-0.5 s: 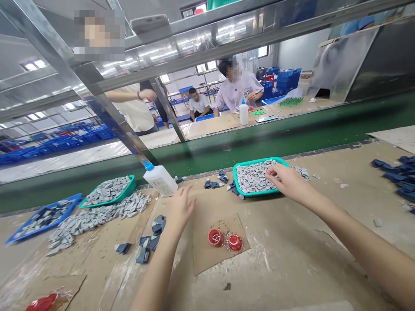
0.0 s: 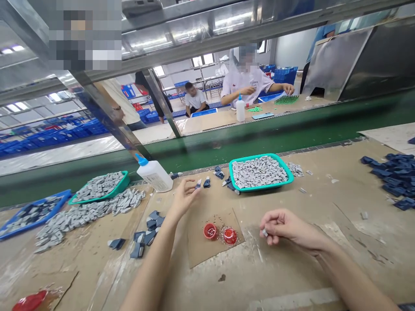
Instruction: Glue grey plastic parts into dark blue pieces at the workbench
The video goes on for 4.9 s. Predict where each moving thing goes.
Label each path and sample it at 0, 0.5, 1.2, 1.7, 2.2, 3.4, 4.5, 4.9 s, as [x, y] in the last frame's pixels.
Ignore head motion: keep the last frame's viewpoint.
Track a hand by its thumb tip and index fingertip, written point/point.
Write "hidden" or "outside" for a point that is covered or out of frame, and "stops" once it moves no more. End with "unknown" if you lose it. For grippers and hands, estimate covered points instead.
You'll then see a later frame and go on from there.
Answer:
dark blue piece with grey tip: [198, 184] [183, 218] [185, 231] [188, 234] [189, 235] [196, 239] [230, 244] [235, 241]
small grey plastic part: [265, 232] [235, 228] [229, 234] [229, 234] [230, 234] [230, 235] [235, 242] [240, 240]
left hand: [200, 188]/[197, 181] [183, 219]/[183, 210] [186, 233]/[184, 222] [190, 237]/[187, 226] [191, 239]/[188, 227] [197, 243]/[193, 228] [231, 247]/[230, 243] [238, 247]/[234, 239]
right hand: [261, 226]/[260, 231] [234, 226]/[239, 230] [228, 230]/[235, 234] [228, 231]/[235, 234] [228, 231]/[236, 236] [228, 233]/[235, 237] [230, 239]/[240, 237] [237, 237]/[243, 237]

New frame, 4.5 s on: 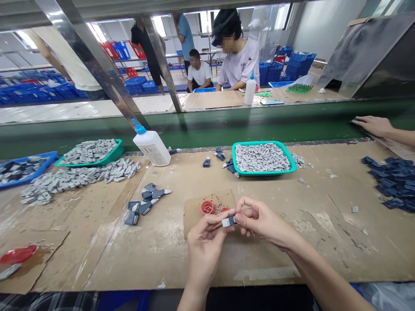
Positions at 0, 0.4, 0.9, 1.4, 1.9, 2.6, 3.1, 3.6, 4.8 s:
dark blue piece with grey tip: [230, 221] [234, 219] [238, 214] [240, 214] [245, 219] [240, 213] [219, 205] [148, 193] hidden
dark blue piece with grey tip: [207, 162] [207, 162] [207, 162] [207, 162] [207, 162] [207, 162] [207, 162] [207, 162] [177, 202]
left hand: [231, 224]/[229, 220] [237, 225]/[233, 217] [240, 219]/[237, 204] [242, 220]/[238, 202] [238, 226]/[246, 210] [245, 221]/[236, 197] [217, 210]/[217, 192] [148, 194]/[148, 178] [176, 208]/[177, 197]
right hand: [232, 217]/[239, 216] [238, 216]/[241, 216] [240, 217]/[245, 219] [247, 214]/[247, 220] [250, 220]/[248, 220] [245, 217]/[242, 207] [268, 171]/[267, 169] [246, 153]/[245, 149] [242, 207]/[237, 213]

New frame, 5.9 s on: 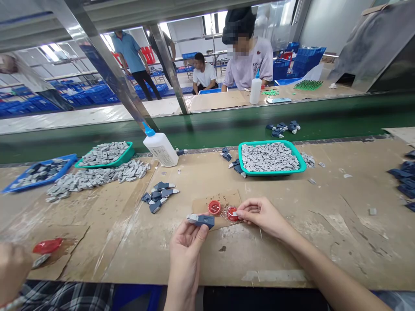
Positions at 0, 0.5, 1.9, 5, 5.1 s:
dark blue piece with grey tip: [202, 220] [207, 222] [168, 201] hidden hidden
bunch of dark blue pieces: [283, 129] [283, 129] [283, 129] [220, 149] [221, 150]
left hand: [208, 225]/[203, 214] [213, 225]/[205, 216] [174, 205]/[169, 191] [230, 134]/[231, 138] [231, 135]/[232, 139]
right hand: [235, 213]/[238, 215] [238, 210]/[240, 213] [282, 196]/[278, 195] [287, 182]/[281, 183] [286, 161]/[279, 161]

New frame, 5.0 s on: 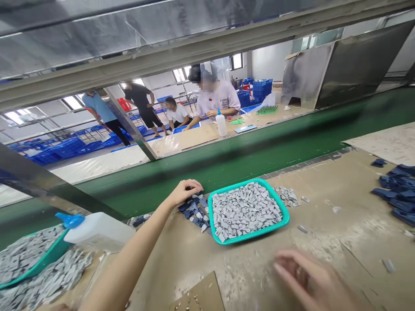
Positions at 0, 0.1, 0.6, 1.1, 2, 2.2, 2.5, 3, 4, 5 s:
bunch of dark blue pieces: [194, 208] [194, 211] [197, 240] stops
dark blue piece with grey tip: hidden hidden hidden [204, 239] outside outside outside hidden outside outside
small grey plastic part: hidden hidden hidden [261, 241] outside outside outside outside hidden hidden
left hand: [201, 190]/[204, 192] [201, 192]/[204, 195] [192, 217]/[198, 212] [212, 240]/[214, 231] outside outside outside outside outside [182, 288]/[197, 280]
right hand: [280, 267]/[274, 264] [270, 230]/[262, 227] [242, 199]/[245, 200] [261, 248]/[260, 242] outside outside outside outside [236, 261]/[236, 256] [253, 304]/[255, 296]

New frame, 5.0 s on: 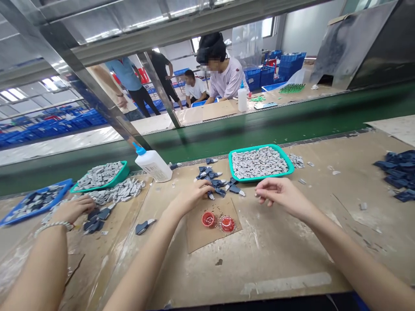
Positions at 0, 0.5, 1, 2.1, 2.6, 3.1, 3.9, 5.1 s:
dark blue piece with grey tip: [208, 192] [184, 192] [168, 223] [221, 235] [197, 218] [178, 218] [148, 218] [148, 218]
dark blue piece with grey tip: hidden hidden hidden hidden hidden hidden [213, 180] [199, 232]
small grey plastic part: [257, 194] [237, 214] [227, 222] [228, 235] [203, 222] hidden hidden hidden
small grey plastic part: hidden hidden hidden hidden hidden hidden [247, 197] [228, 222]
left hand: [207, 195]/[217, 192] [185, 196]/[186, 184] [169, 224]/[169, 218] [228, 241]/[219, 225] [198, 220]/[186, 205] [151, 218]/[151, 201] [212, 183]/[216, 176] [206, 235]/[200, 226]
right hand: [256, 191]/[256, 193] [237, 213]/[238, 213] [225, 221]/[231, 223] [227, 235]/[235, 230] [246, 180]/[247, 180] [249, 166]/[251, 165] [246, 202]/[248, 197] [228, 225]/[234, 224]

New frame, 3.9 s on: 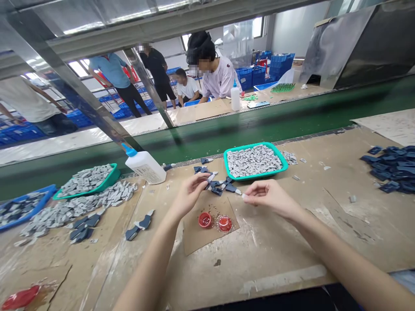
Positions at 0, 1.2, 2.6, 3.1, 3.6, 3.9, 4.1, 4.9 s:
dark blue piece with grey tip: [209, 180] [195, 234] hidden [150, 216] stops
dark blue piece with grey tip: hidden hidden hidden [195, 177] [180, 181] [154, 227] [154, 258] [177, 246]
small grey plastic part: [244, 196] [226, 222] hidden hidden hidden hidden hidden hidden
small grey plastic part: hidden hidden hidden hidden hidden [248, 178] [240, 202] [225, 223]
left hand: [208, 183]/[211, 176] [203, 237]/[196, 229] unknown
right hand: [243, 201]/[245, 196] [226, 225]/[231, 224] [249, 159]/[246, 156] [248, 159]/[245, 159] [251, 156]/[250, 157] [250, 179]/[248, 179] [240, 202]/[240, 202] [223, 222]/[229, 224]

